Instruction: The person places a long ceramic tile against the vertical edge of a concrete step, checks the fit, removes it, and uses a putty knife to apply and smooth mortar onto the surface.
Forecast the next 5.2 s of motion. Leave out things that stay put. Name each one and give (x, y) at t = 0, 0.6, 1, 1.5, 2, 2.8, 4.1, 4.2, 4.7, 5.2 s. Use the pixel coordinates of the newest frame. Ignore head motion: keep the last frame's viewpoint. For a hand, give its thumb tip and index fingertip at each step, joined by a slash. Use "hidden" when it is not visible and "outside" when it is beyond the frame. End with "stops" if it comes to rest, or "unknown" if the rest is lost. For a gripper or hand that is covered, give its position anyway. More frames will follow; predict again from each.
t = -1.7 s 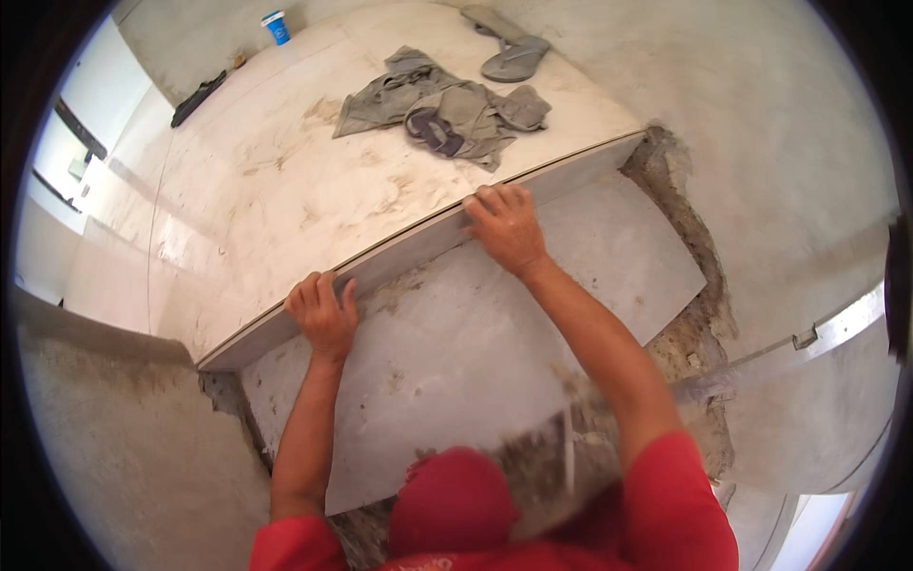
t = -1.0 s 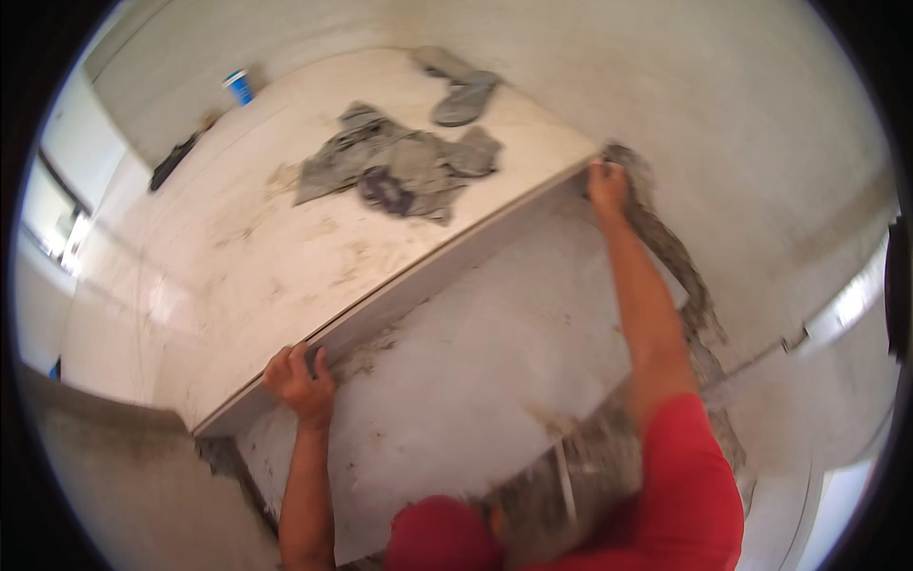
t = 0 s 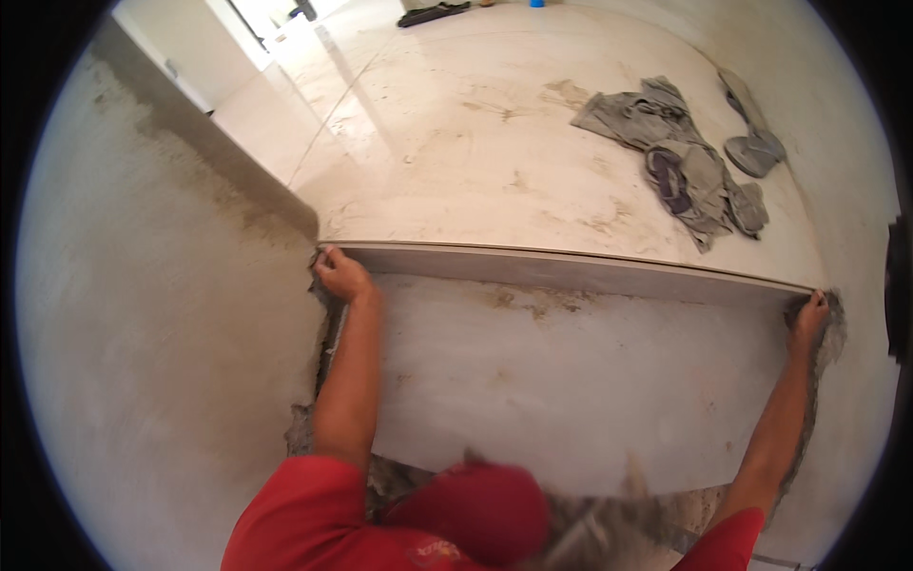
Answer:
long grey ceramic tile: (585, 274) (595, 287) (579, 295) (578, 312) (576, 308) (598, 308) (590, 270) (570, 263) (567, 226) (600, 178)
left hand: (327, 245)/(327, 252) (336, 249)/(328, 255) (329, 260)/(323, 261) (333, 277)/(329, 272) (366, 277)/(349, 271) (430, 306)/(470, 298) (445, 262)/(483, 262) (449, 256)/(491, 262) (463, 228)/(490, 212) (589, 195)/(612, 176)
right hand: (819, 289)/(817, 294) (815, 293)/(821, 308) (754, 292)/(782, 286) (654, 320)/(652, 313) (655, 321)/(650, 314) (639, 331)/(650, 327) (639, 289)/(657, 275) (649, 290)/(669, 276) (663, 277)/(689, 251) (658, 228)/(684, 210)

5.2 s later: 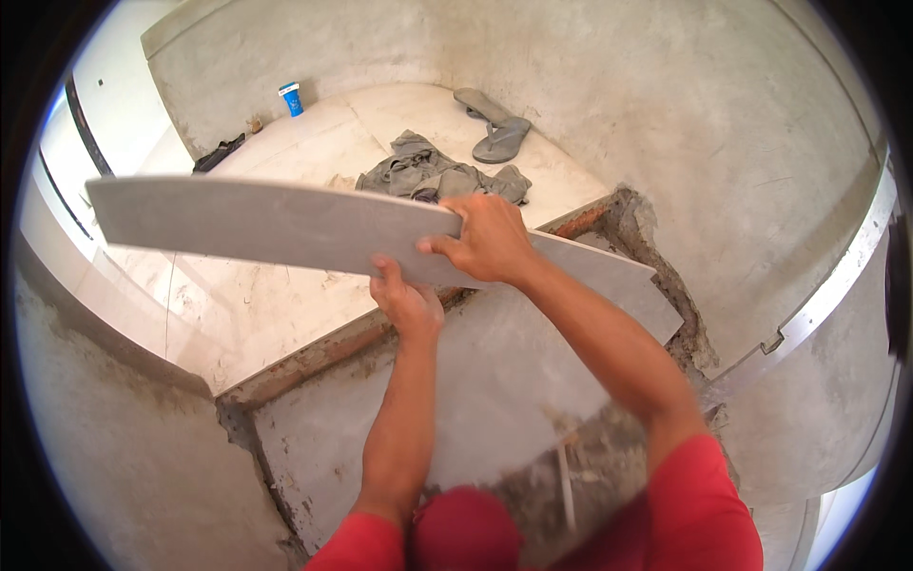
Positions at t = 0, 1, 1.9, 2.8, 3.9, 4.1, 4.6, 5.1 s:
long grey ceramic tile: (385, 238) (392, 279) (431, 305) (460, 248) (463, 220) stops
left hand: (373, 255)/(387, 234) (268, 237)/(286, 234) (341, 259)/(346, 265) (356, 246)/(361, 263) (476, 325)/(444, 307) (475, 322)/(428, 306) (498, 343)/(496, 341) (459, 384)/(465, 376)
right hand: (426, 247)/(441, 224) (616, 393)/(631, 372) (616, 420)/(605, 410) (617, 311)/(607, 312) (585, 489)/(588, 492) (579, 485)/(586, 488) (583, 474)/(587, 469) (578, 501)/(585, 487)

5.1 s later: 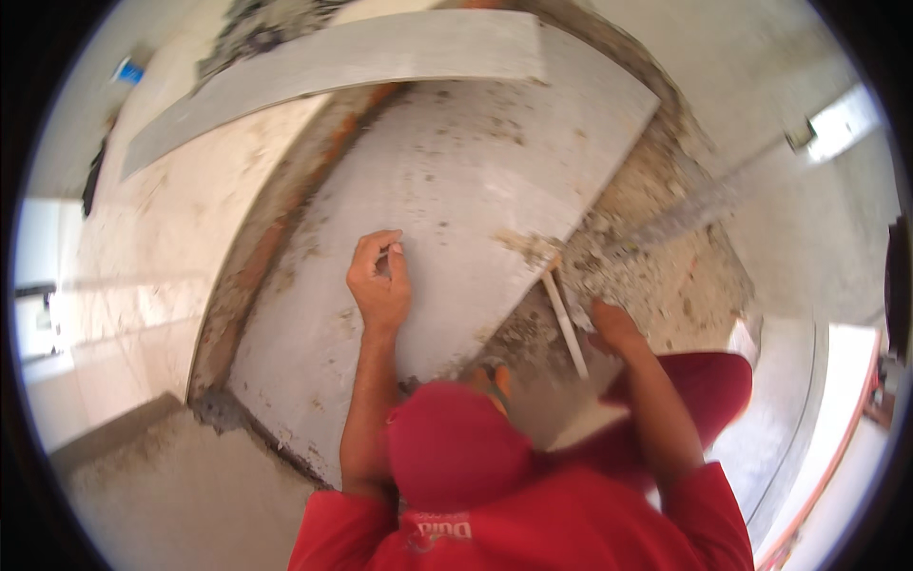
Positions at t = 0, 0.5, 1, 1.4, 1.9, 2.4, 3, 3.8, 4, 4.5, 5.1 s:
putty knife: (592, 317) (572, 252) (387, 130) (351, 170) (339, 212) (284, 297) (272, 313) (259, 331) (255, 351) (279, 355) (567, 298)
left hand: (391, 248)/(395, 235) (265, 335)/(254, 326) (278, 332)/(265, 323) (278, 335)/(265, 325) (279, 330)/(267, 320) (269, 339)/(257, 325) (295, 412)/(283, 405) (317, 409)/(301, 403) (315, 406)/(301, 401) (257, 396)/(246, 394) (328, 252)/(302, 237)
right hand: (589, 332)/(593, 314) (587, 289)/(589, 269) (402, 147)/(403, 130) (373, 178)/(370, 160) (333, 231)/(335, 202) (303, 300)/(298, 281) (300, 313)/(291, 305) (273, 318)/(269, 318) (274, 345)/(267, 346) (302, 351)/(296, 350) (579, 305)/(574, 300)

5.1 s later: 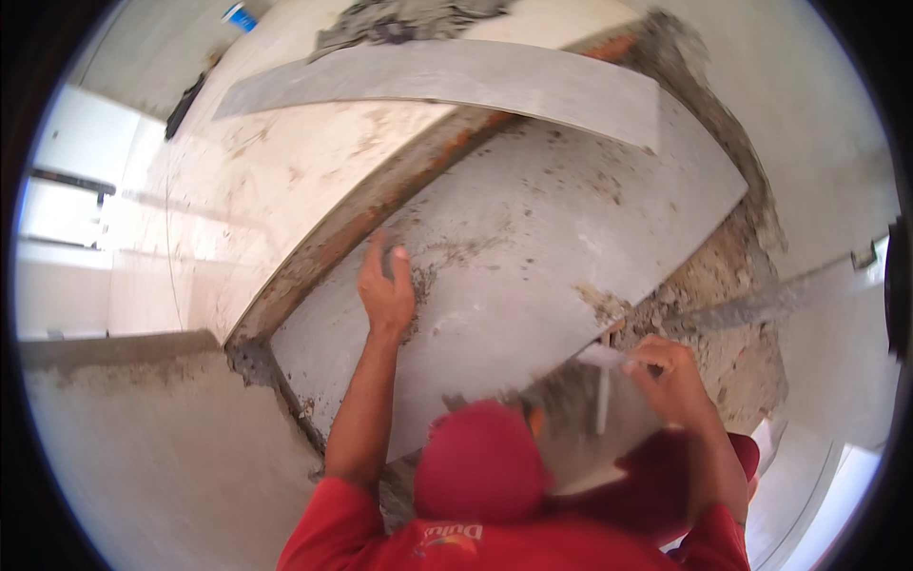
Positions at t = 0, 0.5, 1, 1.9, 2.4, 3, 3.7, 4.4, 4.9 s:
putty knife: (622, 361) (640, 431) (652, 445) (653, 438) (625, 415) (639, 381) (639, 377) (625, 379) (632, 355)
left hand: (411, 255)/(388, 232) (551, 152)/(509, 122) (606, 103)/(578, 74) (617, 153)/(607, 127) (528, 209)/(521, 172) (328, 350)/(301, 342) (413, 262)/(407, 226) (403, 261)/(355, 259) (330, 337)/(304, 319)
right hand: (629, 370)/(626, 364) (648, 441)/(647, 432) (665, 458)/(666, 444) (657, 451)/(657, 440) (638, 423)/(630, 411) (650, 391)/(645, 380) (648, 387)/(646, 375) (632, 387)/(631, 377) (636, 361)/(635, 357)

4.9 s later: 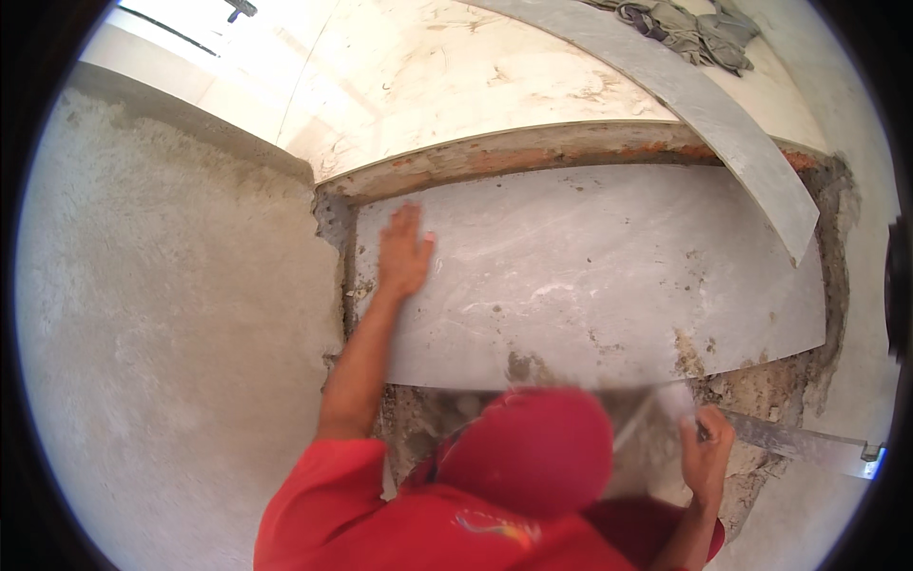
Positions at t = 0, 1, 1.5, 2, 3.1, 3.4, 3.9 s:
putty knife: (688, 413) (679, 460) (662, 467) (647, 469) (634, 492) (639, 490) (642, 486)
left hand: (431, 235)/(415, 204) (672, 208)/(632, 166) (715, 229)/(710, 185) (705, 203)/(706, 172) (800, 195)/(795, 173) (791, 191)/(785, 165) (798, 195)/(793, 163)
right hand: (688, 420)/(688, 416) (681, 465)/(686, 454) (669, 475)/(673, 466) (651, 479)/(653, 471) (655, 499)/(657, 494) (658, 496)/(660, 489) (656, 492)/(661, 486)

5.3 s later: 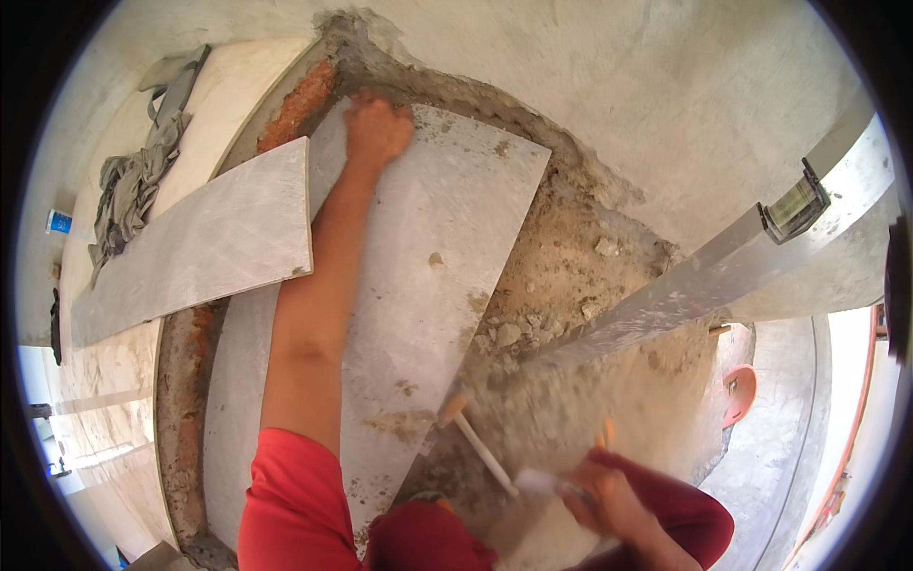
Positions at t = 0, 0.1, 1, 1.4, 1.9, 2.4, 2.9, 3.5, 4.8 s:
long grey ceramic tile: (190, 248) (190, 248) (190, 248) (190, 248) (190, 248) (176, 250) (180, 317) (215, 353) (110, 447)
putty knife: (555, 487) (555, 486) (527, 409) (523, 392) (499, 445) (499, 445) (499, 445) hidden hidden
left hand: (396, 110)/(377, 89) (418, 118)/(406, 95) (358, 350)/(333, 315) (273, 398)/(244, 367) (452, 502)/(469, 484) (310, 492)/(319, 479) (136, 385)/(157, 338) (155, 383)/(164, 358) unknown
right hand: (564, 493)/(561, 484) (564, 493)/(560, 483) (533, 419)/(538, 386) (535, 401)/(540, 373) (427, 297)/(447, 295) (300, 198)/(322, 173) (270, 370)/(290, 311) (537, 473)/(560, 399) unknown

